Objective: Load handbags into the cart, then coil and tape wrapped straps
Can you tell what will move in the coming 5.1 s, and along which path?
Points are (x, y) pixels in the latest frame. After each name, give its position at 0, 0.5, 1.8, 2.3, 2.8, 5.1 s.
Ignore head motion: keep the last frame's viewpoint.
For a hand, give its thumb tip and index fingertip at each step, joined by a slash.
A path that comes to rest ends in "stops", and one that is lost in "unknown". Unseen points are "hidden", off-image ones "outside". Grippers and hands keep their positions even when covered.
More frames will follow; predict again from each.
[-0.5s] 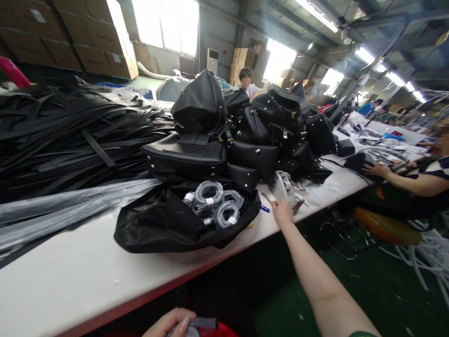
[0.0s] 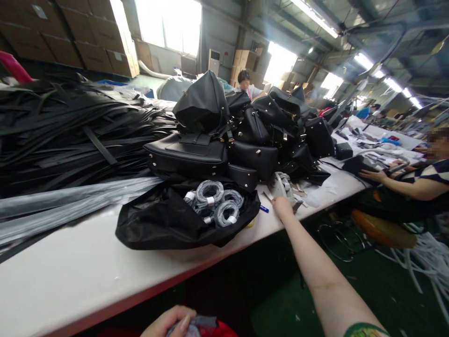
coiled plastic-wrapped strap: hidden outside outside outside outside (207, 309)
small piece of white tape: hidden hidden hidden outside outside (209, 312)
right hand: (271, 201)/(273, 203) (282, 195)/(281, 195) outside (178, 318)/(180, 333) outside (289, 218)/(289, 223)

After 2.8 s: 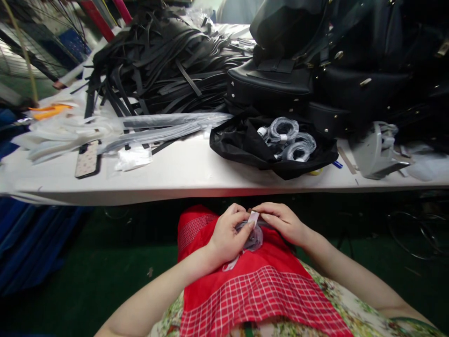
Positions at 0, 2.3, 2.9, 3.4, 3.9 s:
coiled plastic-wrapped strap: (251, 234) (276, 207) (253, 197) (244, 196) (253, 200)
small piece of white tape: (253, 218) (277, 208) (255, 198) (245, 196) (259, 206)
left hand: (255, 223)/(257, 225) (284, 206)/(275, 202) (256, 203)/(254, 193) (249, 199)/(246, 194) (256, 210)/(257, 197)
right hand: (259, 217)/(252, 219) (376, 175)/(371, 180) (261, 202)/(261, 208) (251, 205)/(250, 211) (247, 206)/(246, 203)

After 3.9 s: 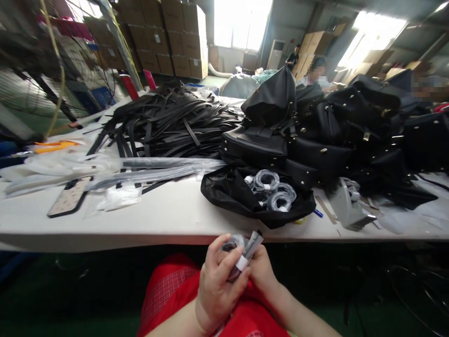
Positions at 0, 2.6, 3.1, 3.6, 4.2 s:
coiled plastic-wrapped strap: (237, 256) (249, 179) (249, 179) hidden hidden
long plastic-wrapped strap: hidden (155, 219) outside hidden outside
left hand: (239, 268)/(240, 253) (179, 190)/(175, 198) outside/(6, 202) unknown

